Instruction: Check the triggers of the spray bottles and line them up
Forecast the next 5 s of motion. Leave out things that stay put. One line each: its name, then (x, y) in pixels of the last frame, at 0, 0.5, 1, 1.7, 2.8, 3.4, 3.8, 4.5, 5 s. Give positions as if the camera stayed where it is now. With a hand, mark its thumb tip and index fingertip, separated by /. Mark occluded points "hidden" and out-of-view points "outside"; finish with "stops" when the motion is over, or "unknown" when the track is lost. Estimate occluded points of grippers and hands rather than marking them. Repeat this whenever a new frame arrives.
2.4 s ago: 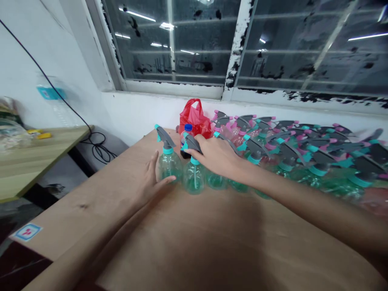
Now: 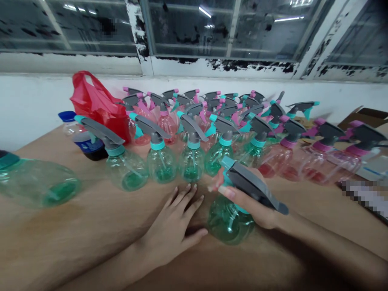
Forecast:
right hand: (219, 191)/(216, 191) (219, 187)/(210, 175) (218, 189)/(211, 175) (219, 191)/(211, 176) (220, 194)/(210, 178) (220, 194)/(212, 178) (221, 195)/(213, 179) (221, 197)/(218, 183) (223, 195)/(217, 178)

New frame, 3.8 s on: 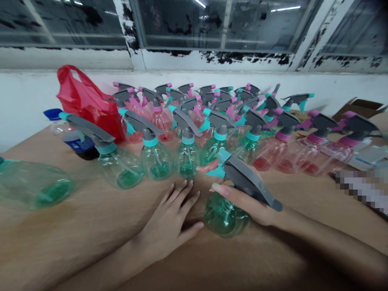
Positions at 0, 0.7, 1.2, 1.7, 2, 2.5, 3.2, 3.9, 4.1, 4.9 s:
right hand: (214, 190)/(207, 175) (214, 192)/(212, 178) (216, 190)/(210, 174) (215, 192)/(210, 175) (216, 191)/(209, 174) (216, 189)/(215, 181) (216, 188)/(211, 173) stops

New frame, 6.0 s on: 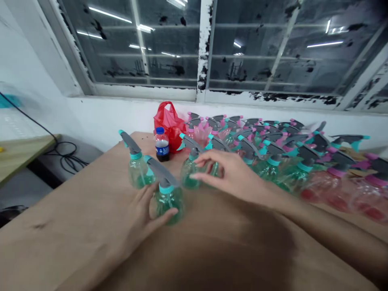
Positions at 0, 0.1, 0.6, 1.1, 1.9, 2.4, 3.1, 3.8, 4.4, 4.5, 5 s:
green spray bottle with grey and teal trigger: (168, 198) (163, 187) (165, 169) (166, 162) stops
green spray bottle with grey and teal trigger: (192, 167) (192, 167) (191, 168) (197, 189) (272, 228) (289, 222) (288, 208) stops
left hand: (172, 207)/(164, 186) (168, 196)/(158, 178) (170, 175)/(160, 166) (179, 199)/(168, 175) (295, 270)/(270, 217) (300, 264)/(283, 209) (266, 238)/(257, 206) (266, 238)/(257, 207) (262, 233)/(256, 207) stops
right hand: (195, 178)/(195, 166) (196, 157)/(198, 150) (186, 148)/(193, 144) (192, 168)/(199, 161) (296, 246)/(276, 195) (305, 204)/(292, 191) (284, 189)/(273, 177) (294, 189)/(284, 188) (288, 189)/(276, 182) stops

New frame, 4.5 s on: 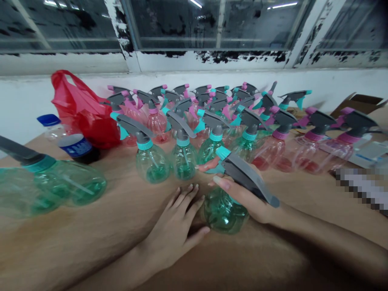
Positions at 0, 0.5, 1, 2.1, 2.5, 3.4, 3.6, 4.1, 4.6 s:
right hand: (215, 184)/(205, 174) (214, 182)/(204, 171) (214, 185)/(206, 176) (214, 182)/(205, 172) (214, 182)/(205, 173) (215, 186)/(207, 175) (215, 185)/(207, 174) (216, 186)/(204, 172) (213, 193)/(204, 171)

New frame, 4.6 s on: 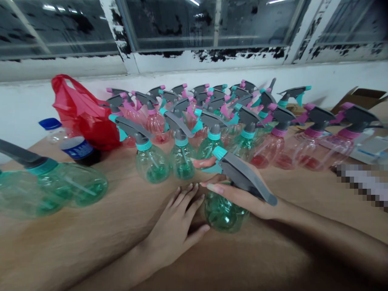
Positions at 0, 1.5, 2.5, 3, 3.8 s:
right hand: (211, 192)/(202, 170) (210, 184)/(204, 172) (209, 183)/(203, 171) (212, 186)/(215, 184) (218, 201)/(209, 170)

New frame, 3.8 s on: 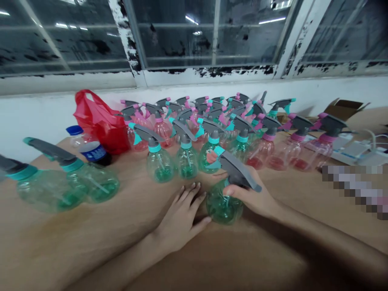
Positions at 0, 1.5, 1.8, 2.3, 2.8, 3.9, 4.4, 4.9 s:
green spray bottle with grey and teal trigger: (227, 193) (126, 175) (126, 173) (125, 168) stops
green spray bottle with grey and teal trigger: (158, 158) (158, 158) (158, 158) (158, 158) (157, 161) (216, 225) (230, 210) (226, 206)
left hand: (210, 219)/(206, 194) (118, 246)/(125, 223) (118, 230)/(125, 210) (118, 227)/(125, 211) (117, 235)/(128, 222) (219, 261)/(218, 214) (214, 240)/(208, 193) (197, 223)/(194, 190)
right hand: (219, 188)/(211, 166) (116, 182)/(130, 162) (116, 179)/(127, 161) (141, 180)/(144, 173) (146, 168)/(164, 148) (207, 249)/(195, 193) (213, 200)/(202, 183) (212, 200)/(204, 189)

